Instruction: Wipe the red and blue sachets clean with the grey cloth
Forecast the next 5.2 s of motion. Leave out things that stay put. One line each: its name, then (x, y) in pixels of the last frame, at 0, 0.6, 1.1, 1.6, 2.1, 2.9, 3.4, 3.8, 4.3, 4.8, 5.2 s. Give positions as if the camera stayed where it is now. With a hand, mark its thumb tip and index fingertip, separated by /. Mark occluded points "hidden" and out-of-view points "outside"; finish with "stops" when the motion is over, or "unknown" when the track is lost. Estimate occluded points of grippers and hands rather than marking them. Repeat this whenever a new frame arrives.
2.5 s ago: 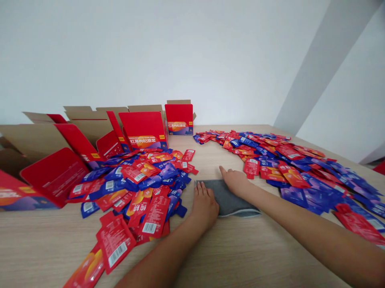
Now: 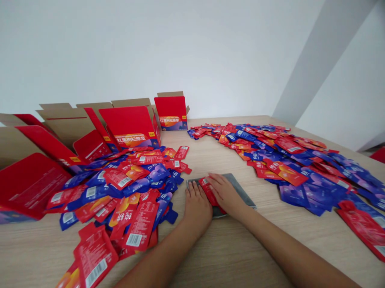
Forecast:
red sachet: (209, 192) (225, 189) (215, 192) (223, 182) (210, 183) (209, 188) (205, 172) (211, 179) (157, 170) stops
red sachet: hidden hidden hidden hidden hidden hidden hidden hidden hidden (245, 166) (224, 178)
red sachet: (265, 170) (265, 170) (265, 170) (265, 170) (265, 170) (265, 170) (265, 170) (265, 170) (265, 170) (244, 174) (251, 168)
right hand: (213, 186)/(205, 178) (228, 184)/(218, 181) (224, 194)/(211, 189) (226, 177)/(220, 178) (214, 186)/(208, 176) (216, 187)/(205, 179) (212, 176)/(204, 169) (214, 179)/(208, 163) (216, 157)/(215, 147) (260, 168)/(255, 158) (219, 172)/(218, 170)

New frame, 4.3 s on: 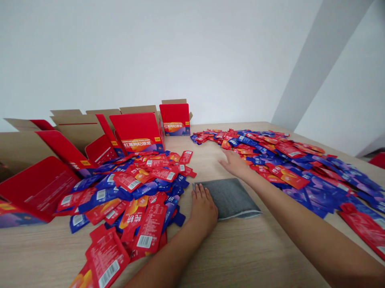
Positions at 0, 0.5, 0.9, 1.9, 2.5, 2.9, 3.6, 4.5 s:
red sachet: hidden (251, 170) (230, 181) (230, 187) (219, 192) (218, 192) (235, 191) (215, 186)
red sachet: (268, 174) (248, 177) (255, 171) stops
right hand: (221, 161)/(219, 151) (263, 172)/(258, 162) (224, 176)/(223, 174) (227, 188)/(222, 178) (222, 182)/(212, 173) (219, 183)/(212, 177) (234, 192)/(239, 183) (218, 192)/(209, 184)

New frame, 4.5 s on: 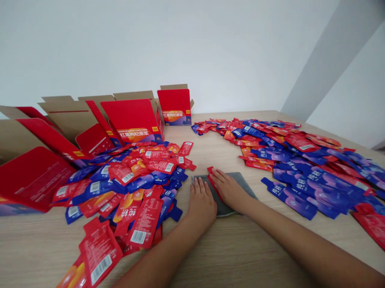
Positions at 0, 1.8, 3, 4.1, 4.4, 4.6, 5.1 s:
red sachet: (215, 180) (206, 165) (125, 242) stops
red sachet: (257, 161) (257, 161) (218, 191) (225, 194) (217, 193) (217, 193) (238, 187)
right hand: (218, 187)/(209, 177) (207, 154)/(205, 148) (215, 177)/(212, 172) (228, 169)/(220, 156) (220, 180)/(212, 171) (219, 182)/(212, 174) (232, 181)/(234, 168)

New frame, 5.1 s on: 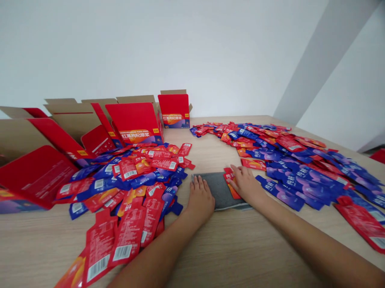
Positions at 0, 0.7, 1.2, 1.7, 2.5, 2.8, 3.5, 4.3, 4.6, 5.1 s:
red sachet: (233, 183) (215, 188) (214, 170) (219, 182) (218, 166) (197, 165) (138, 163) stops
red sachet: (254, 164) (254, 164) (254, 164) (254, 164) (254, 164) (254, 164) (246, 162) (214, 182) (217, 183) (234, 183)
right hand: (228, 179)/(229, 167) (223, 196)/(212, 188) (211, 179)/(211, 170) (230, 175)/(227, 179) (219, 173)/(216, 174) unknown

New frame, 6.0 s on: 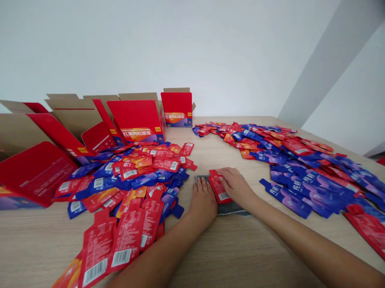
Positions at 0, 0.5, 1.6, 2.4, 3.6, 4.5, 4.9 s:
red sachet: (220, 186) (234, 185) (217, 177) (233, 182) hidden (141, 160) (141, 160)
blue sachet: (288, 199) (288, 199) (288, 199) (288, 199) hidden (280, 181) (222, 191)
right hand: (222, 178)/(213, 171) (232, 180)/(224, 171) (220, 178)/(212, 170) (234, 172)/(233, 163) unknown

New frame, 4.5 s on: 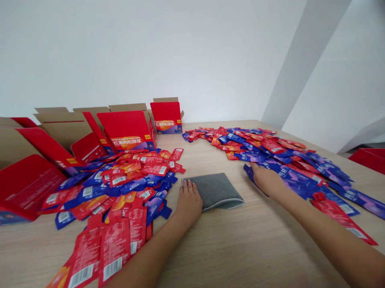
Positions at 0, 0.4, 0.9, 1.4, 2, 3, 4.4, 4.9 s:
blue sachet: (254, 177) (205, 191) (213, 182) (207, 188) (213, 186) (203, 193) (203, 178) (207, 166)
right hand: (256, 173)/(250, 165) (208, 179)/(204, 172) (210, 183)/(206, 175) (210, 175)/(206, 162) (213, 180)/(207, 172) (209, 195)/(200, 186) (208, 184)/(200, 178) (202, 166)/(200, 162)

